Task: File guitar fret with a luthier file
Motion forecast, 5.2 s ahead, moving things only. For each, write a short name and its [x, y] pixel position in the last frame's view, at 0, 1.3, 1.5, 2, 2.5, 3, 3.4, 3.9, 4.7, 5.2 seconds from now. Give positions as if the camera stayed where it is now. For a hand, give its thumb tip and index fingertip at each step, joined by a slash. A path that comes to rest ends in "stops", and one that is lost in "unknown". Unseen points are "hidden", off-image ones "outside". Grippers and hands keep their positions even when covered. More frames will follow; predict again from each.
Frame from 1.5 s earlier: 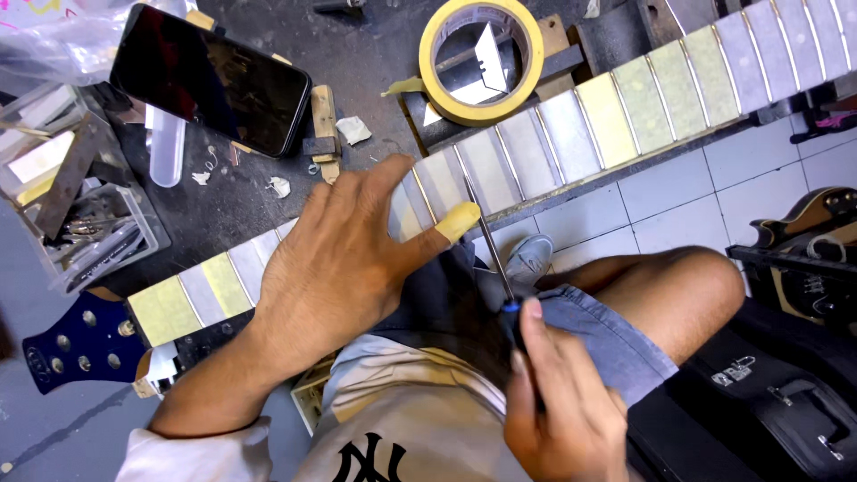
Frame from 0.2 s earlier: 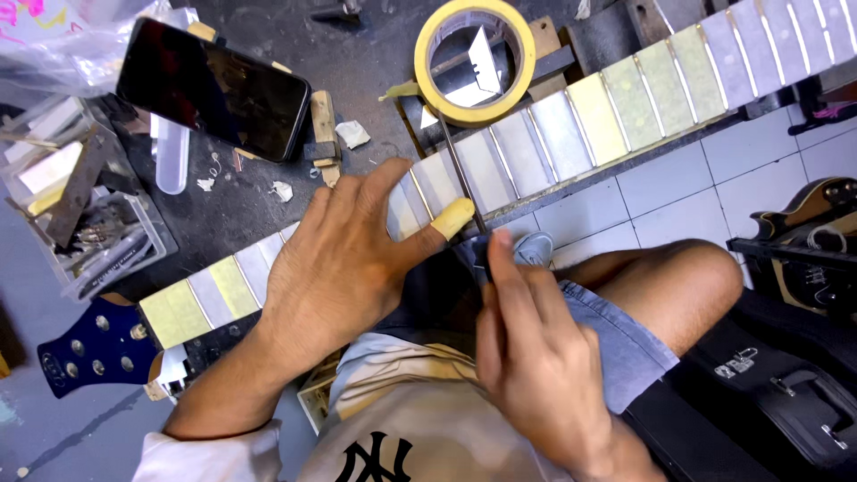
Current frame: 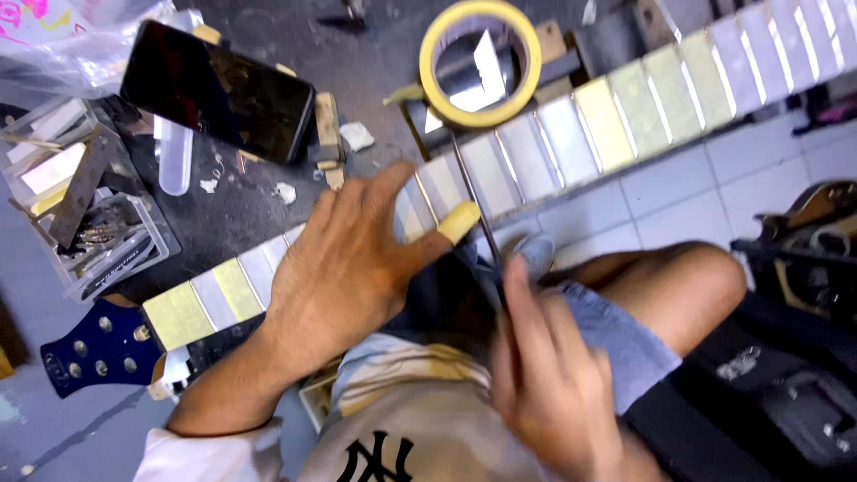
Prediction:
fret file with black and blue handle: [497, 262] [485, 237] [519, 245] [487, 239] [490, 230] [487, 238] [498, 253] [490, 247] [506, 274] [516, 304]
right hand: [504, 325]/[513, 265] [497, 307]/[506, 247] [540, 310]/[548, 254] [505, 303]/[502, 252] [513, 291]/[509, 230] [506, 301]/[502, 246] [528, 323]/[525, 269] [504, 311]/[507, 254] [530, 334]/[531, 284] [534, 358]/[536, 309]

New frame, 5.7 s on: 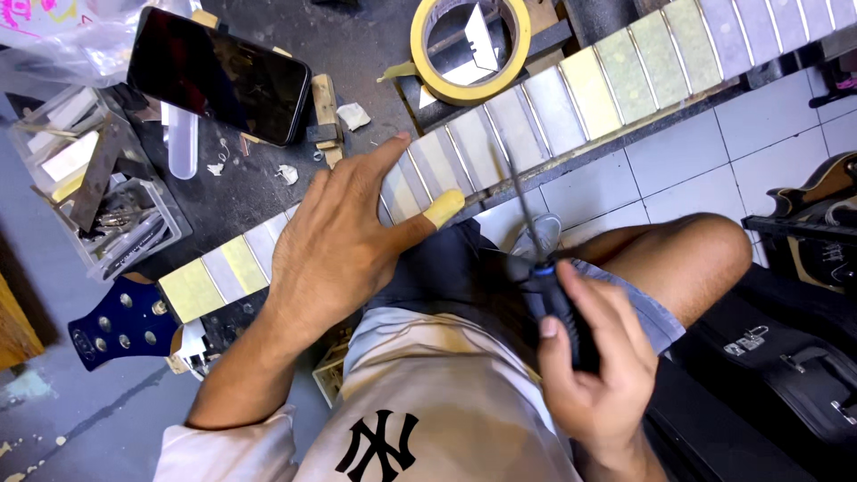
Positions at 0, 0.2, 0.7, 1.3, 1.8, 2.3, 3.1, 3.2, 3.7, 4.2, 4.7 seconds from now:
fret file with black and blue handle: [540, 258] [499, 274] [496, 243] [503, 269] [494, 253] [507, 257] [508, 274] [511, 281] [524, 245] [497, 228] [518, 288]
left hand: [413, 218]/[433, 214] [407, 224]/[434, 219] [376, 217]/[459, 191] [384, 227]/[452, 200] [404, 225]/[435, 213] [382, 227]/[459, 194] [389, 222]/[444, 204] [384, 225]/[449, 200] [396, 226]/[443, 206] [393, 221]/[450, 200] [385, 224]/[456, 194]
right hand: [551, 312]/[565, 267] [519, 325]/[520, 285] [505, 315]/[500, 253] [515, 321]/[520, 284] [511, 303]/[511, 261] [518, 304]/[519, 266] [526, 324]/[526, 286] [529, 331]/[530, 292] [543, 299]/[550, 249] [518, 280]/[520, 228] [535, 331]/[535, 287]

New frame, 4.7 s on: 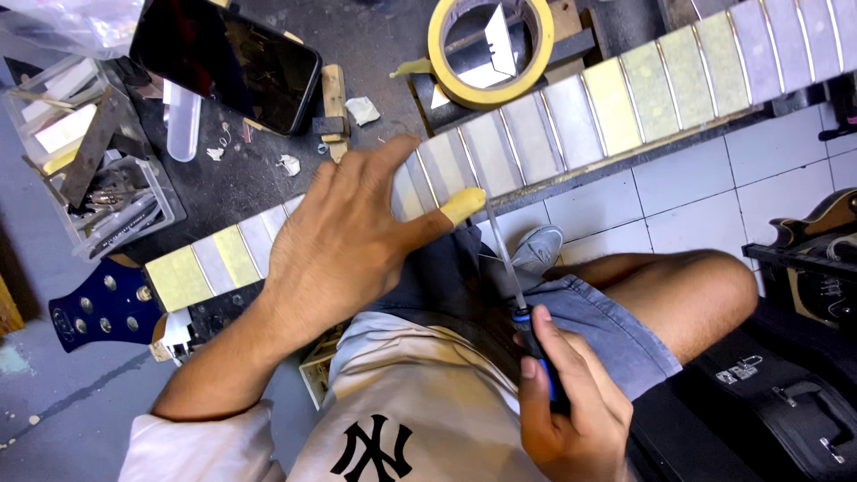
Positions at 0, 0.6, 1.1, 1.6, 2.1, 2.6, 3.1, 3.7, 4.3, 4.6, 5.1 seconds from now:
fret file with black and blue handle: [520, 305] [485, 202] [501, 234] [514, 276] [520, 296] [507, 287] [495, 275] [503, 271] [477, 212] [504, 277] [485, 208]
left hand: [387, 228]/[463, 203] [395, 225]/[445, 196] [395, 230]/[452, 181] [404, 217]/[449, 185] [432, 234]/[452, 218] [428, 230]/[443, 217] [418, 223]/[414, 214] [393, 222]/[445, 188] [412, 214]/[436, 189] [392, 226]/[459, 187] [408, 222]/[447, 194]
right hand: [534, 352]/[538, 306] [491, 261]/[495, 201] [522, 299]/[528, 240] [530, 323]/[528, 273] [530, 338]/[536, 288] [516, 331]/[524, 284] [517, 330]/[505, 285] [515, 357]/[510, 284] [497, 314]/[483, 226] [513, 336]/[517, 284] [492, 286]/[503, 217]

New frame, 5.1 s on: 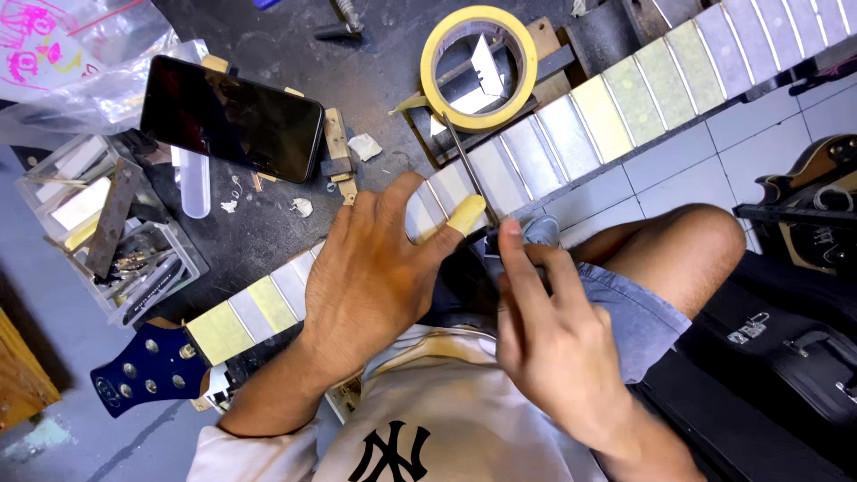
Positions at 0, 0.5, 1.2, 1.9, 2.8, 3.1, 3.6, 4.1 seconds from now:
fret file with black and blue handle: [495, 225] [511, 265] [492, 231] [528, 297] [505, 249] [499, 238] [513, 261] [500, 238]
left hand: [425, 248]/[459, 218] [427, 243]/[460, 216] [431, 239]/[461, 212] [402, 249]/[470, 224] [444, 251]/[454, 215] [453, 239]/[420, 197] [455, 240]/[430, 194] [442, 246]/[453, 235]
right hand: [512, 296]/[514, 232] [524, 324]/[524, 264] [507, 299]/[507, 234] [545, 357]/[529, 302] [511, 320]/[506, 253] [511, 308]/[504, 249] [519, 330]/[515, 272] [515, 305]/[503, 250]

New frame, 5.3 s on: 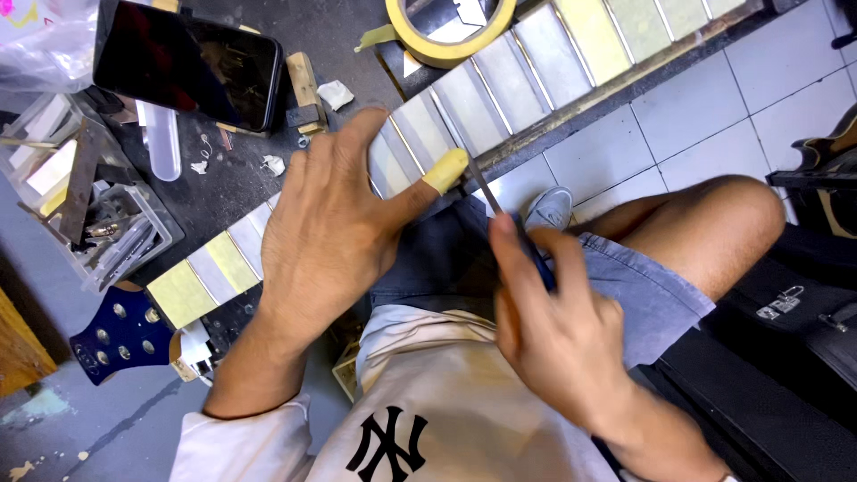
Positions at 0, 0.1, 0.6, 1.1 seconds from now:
fret file with black and blue handle: [501, 216] [497, 213] [499, 235] [508, 233]
right hand: [512, 287]/[505, 228] [513, 285]/[502, 227] [513, 300]/[503, 245] [518, 302]/[511, 238]

